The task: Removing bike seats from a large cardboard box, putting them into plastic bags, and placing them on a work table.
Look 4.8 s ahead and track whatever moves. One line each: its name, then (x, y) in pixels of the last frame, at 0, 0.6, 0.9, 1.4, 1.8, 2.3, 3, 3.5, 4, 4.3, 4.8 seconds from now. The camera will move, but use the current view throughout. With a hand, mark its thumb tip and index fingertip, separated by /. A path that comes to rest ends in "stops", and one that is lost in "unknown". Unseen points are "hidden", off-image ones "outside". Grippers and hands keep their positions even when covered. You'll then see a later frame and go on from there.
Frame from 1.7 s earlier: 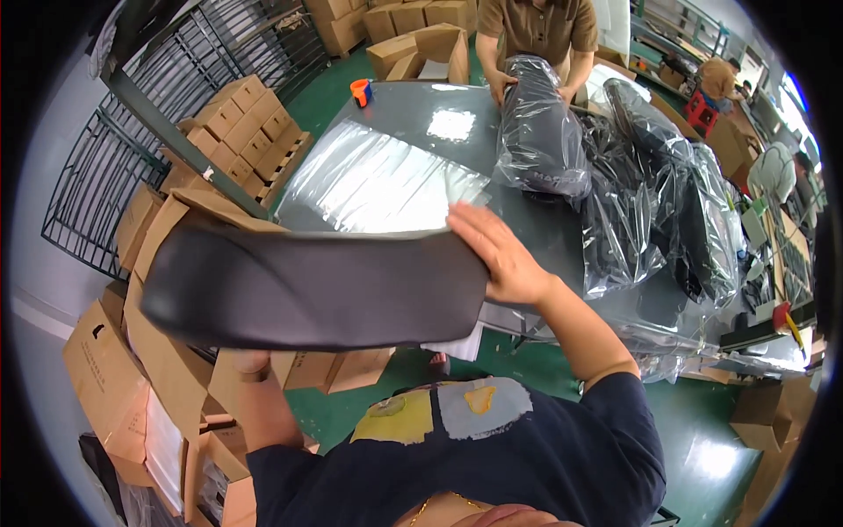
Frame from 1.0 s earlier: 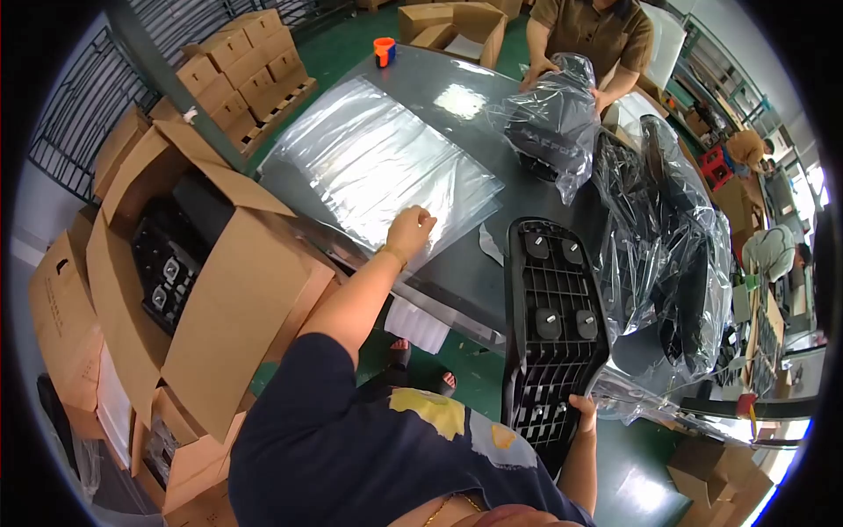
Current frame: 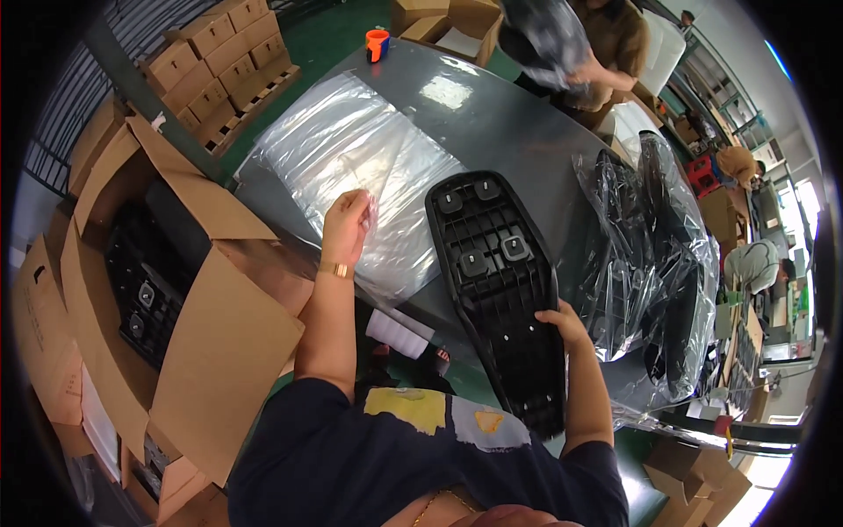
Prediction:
black bike seat: (501, 292) (504, 277) (504, 277) (504, 277) (504, 277) (530, 248) (528, 259) (554, 250) (551, 245) (562, 249) (578, 259)
clear plastic bag: (358, 184) (383, 182) (419, 165) (431, 134) (434, 133) (508, 133) (543, 258) (575, 243) (562, 242) (568, 244) (586, 248)
left hand: (361, 195)/(365, 193) (347, 231)/(349, 242) (425, 253)/(410, 262) (431, 185)/(424, 190) (433, 180)/(421, 189) (503, 170)/(493, 174) (480, 365)/(495, 356) (537, 333)/(565, 320) (504, 296)/(516, 279) (485, 248)/(498, 262) (516, 282)/(543, 313)
right hand: (539, 317)/(530, 300) (457, 214)/(462, 212) (492, 140)/(487, 142) (501, 181)/(505, 184) (494, 185)/(498, 188) (578, 187)/(575, 201) (489, 384)/(489, 374) (492, 344)/(495, 334) (511, 338)/(509, 329) (518, 343)/(508, 338) (564, 354)/(554, 354)

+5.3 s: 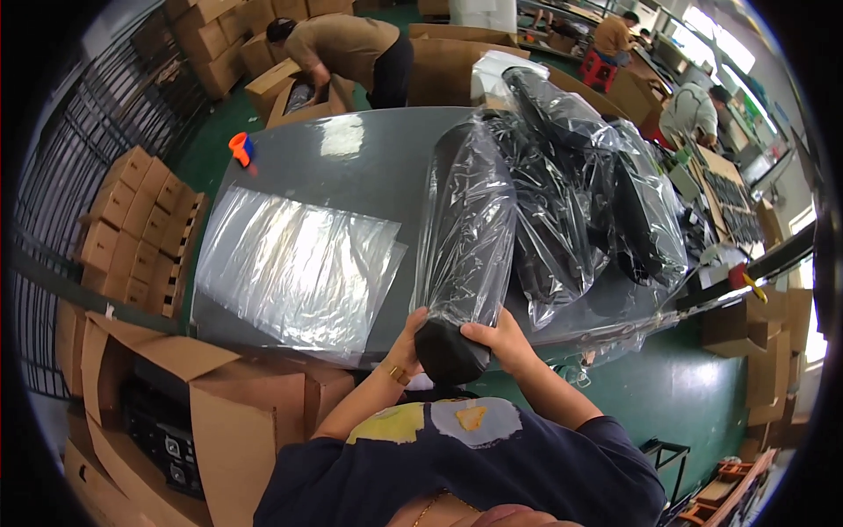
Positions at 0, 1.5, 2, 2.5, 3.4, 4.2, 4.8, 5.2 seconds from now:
black bike seat: (466, 244) (535, 180) stops
black bike seat: (165, 437) (165, 437) (165, 437) (190, 436) (244, 477) (384, 390) (366, 299) (376, 282)
clear plastic bag: (466, 231) (529, 172) stops
left hand: (421, 305)/(455, 311) (302, 477)/(280, 447) (246, 522)/(215, 509) (260, 511)/(227, 503) (243, 516)/(218, 502) (286, 406)/(323, 388) (301, 323)/(313, 298) (299, 300)/(314, 273)
right hand: (465, 325)/(464, 303) (401, 371)/(386, 363) (218, 456)/(206, 453) (222, 425)/(221, 416) (213, 461)/(212, 454) (490, 348)/(447, 323) (520, 320)/(490, 326) (479, 342)/(480, 311)

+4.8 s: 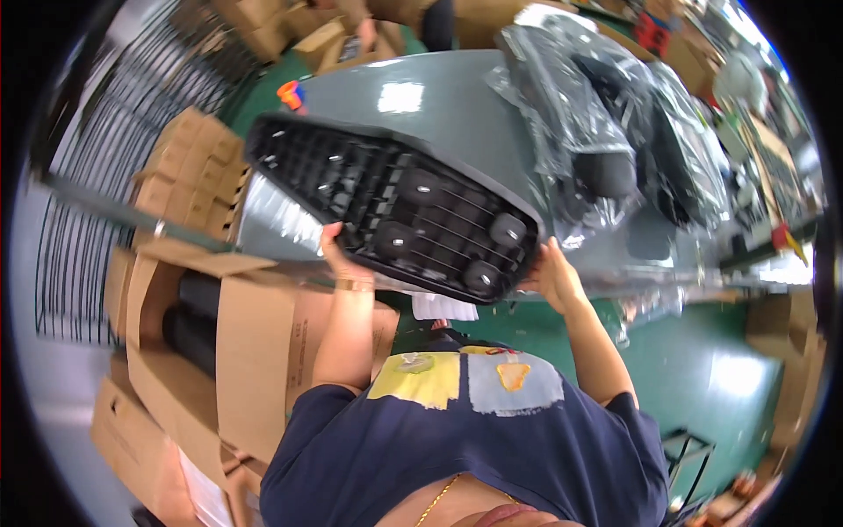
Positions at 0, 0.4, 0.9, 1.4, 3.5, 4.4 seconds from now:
black bike seat: (395, 204) (407, 193) (391, 222) (377, 229) (534, 255) (509, 252)
left hand: (334, 226)/(348, 207) (335, 208)/(352, 186) (356, 177)/(379, 162) (369, 177)/(388, 165) (550, 213)/(536, 178) (415, 207)/(407, 208)
right hand: (548, 238)/(519, 245) (503, 254)/(509, 228) (529, 267)/(547, 231) (551, 282)/(553, 259) (712, 332)/(712, 301) (552, 308)/(552, 311)

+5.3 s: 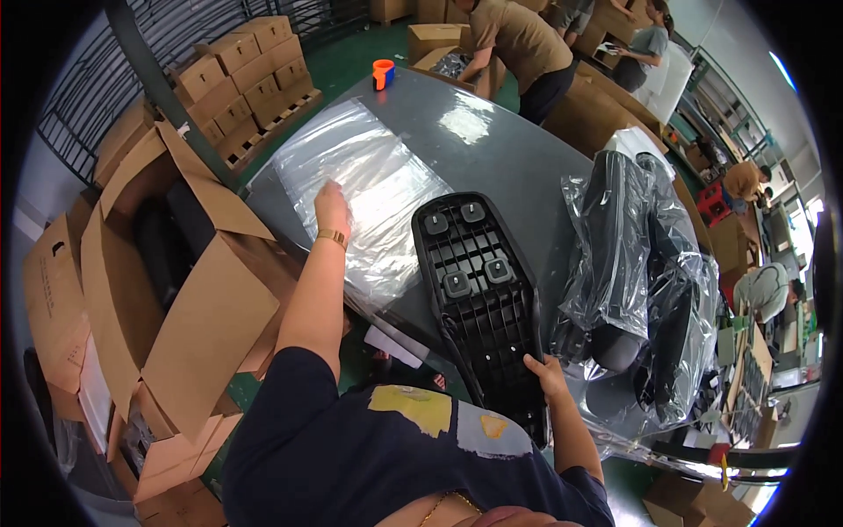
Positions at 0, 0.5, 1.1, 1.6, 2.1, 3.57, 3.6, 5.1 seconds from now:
black bike seat: (481, 303) (490, 296) (490, 296) (490, 296) (490, 296) (550, 259) (548, 245) (538, 209)
black bike seat: (192, 221) (192, 221) (192, 221) hidden hidden hidden hidden (213, 236)
clear plastic bag: (362, 198) (365, 193) (377, 193) (417, 139) (415, 178) (551, 247) (548, 232) (536, 202)
left hand: (342, 182)/(346, 191) (436, 262)/(439, 255) (398, 268)/(392, 260) (318, 150)/(332, 145) (431, 214)/(424, 217) (504, 324)/(525, 314) (510, 320)/(527, 310) (236, 257)/(227, 276)
right hand: (525, 358)/(520, 360) (457, 277)/(483, 238) (501, 186)/(503, 191) (491, 119)/(507, 120) (493, 211)/(495, 214) (509, 343)/(509, 338) (524, 332)/(523, 329) (225, 312)/(205, 299)

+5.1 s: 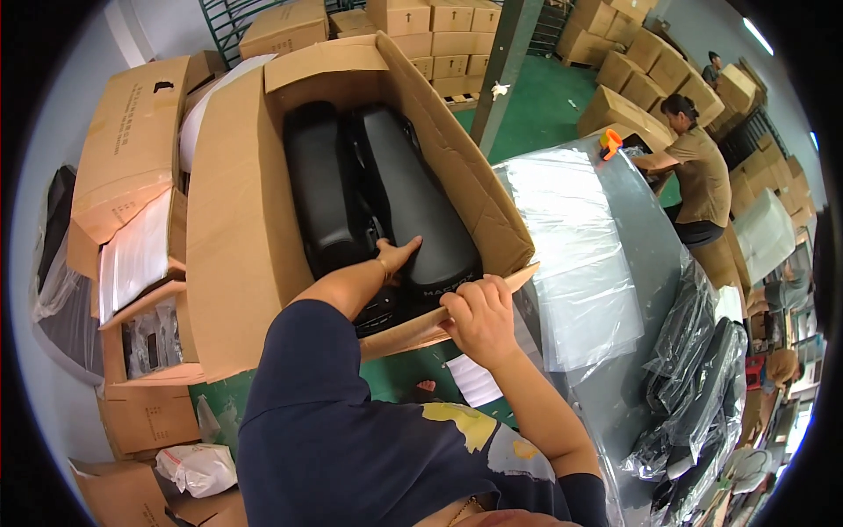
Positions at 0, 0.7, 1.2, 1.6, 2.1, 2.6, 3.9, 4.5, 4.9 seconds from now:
black bike seat: (415, 204) (407, 190) (345, 237) (278, 262) (280, 335) (273, 404) (574, 519) (618, 464) (613, 431)
left hand: (422, 238)/(385, 245) (406, 164)/(400, 170) (330, 175)/(333, 177) (202, 155)/(237, 150) (221, 350)/(228, 313) (205, 366)/(230, 339) (496, 477)/(503, 474) (610, 385)/(610, 377) (588, 342)/(582, 337)
right hand: (448, 318)/(446, 299) (447, 315)/(446, 289) (448, 333)/(442, 291) (472, 352)/(475, 325) (436, 392)/(386, 361) (368, 419)/(352, 389) outside/(621, 523) (601, 507)/(601, 483) (608, 484)/(605, 461)

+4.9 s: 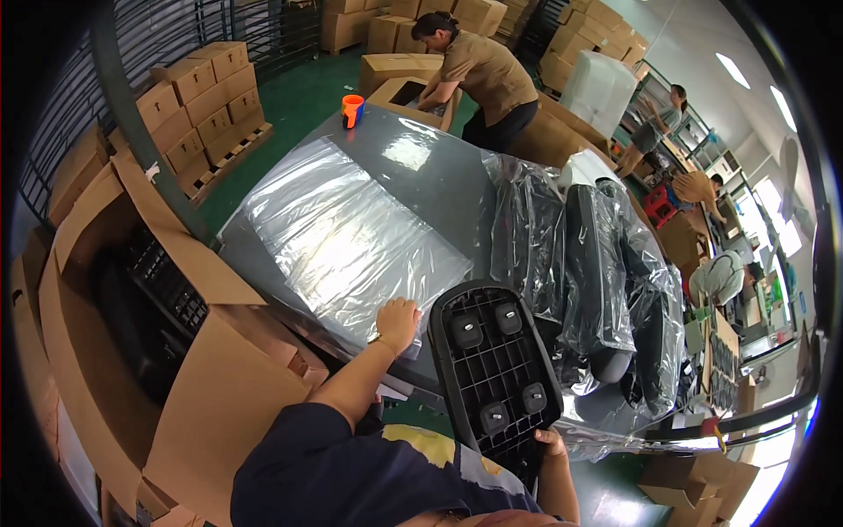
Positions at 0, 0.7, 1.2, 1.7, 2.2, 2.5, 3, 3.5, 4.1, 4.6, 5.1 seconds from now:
black bike seat: (498, 389) (481, 355) (475, 340) (470, 333) (457, 326) (459, 336) (459, 336) (459, 336) (459, 336) (472, 285) (448, 300)
clear plastic bag: (356, 244) (344, 242) (340, 243) (340, 248) (332, 240) (346, 247) (365, 261) (384, 177) (380, 212) (432, 224) (439, 293)
left hand: (419, 314)/(411, 312) (387, 291)/(390, 295) (381, 286)/(386, 292) (375, 280)/(380, 285) (375, 262)/(381, 265) (406, 289)/(415, 291) (402, 296)/(396, 301) (301, 228)/(315, 218) (381, 262)/(371, 251) (391, 281)/(394, 260) (430, 425)/(449, 404)
right hand: (538, 435)/(524, 411) (528, 388)/(510, 369) (523, 374)/(504, 354) (519, 365)/(499, 347) (496, 332)/(499, 313) (420, 300)/(426, 284) (423, 241)/(431, 225) (446, 151)/(452, 155) (438, 232)/(445, 235) (481, 268)/(474, 268) (455, 416)/(460, 394)

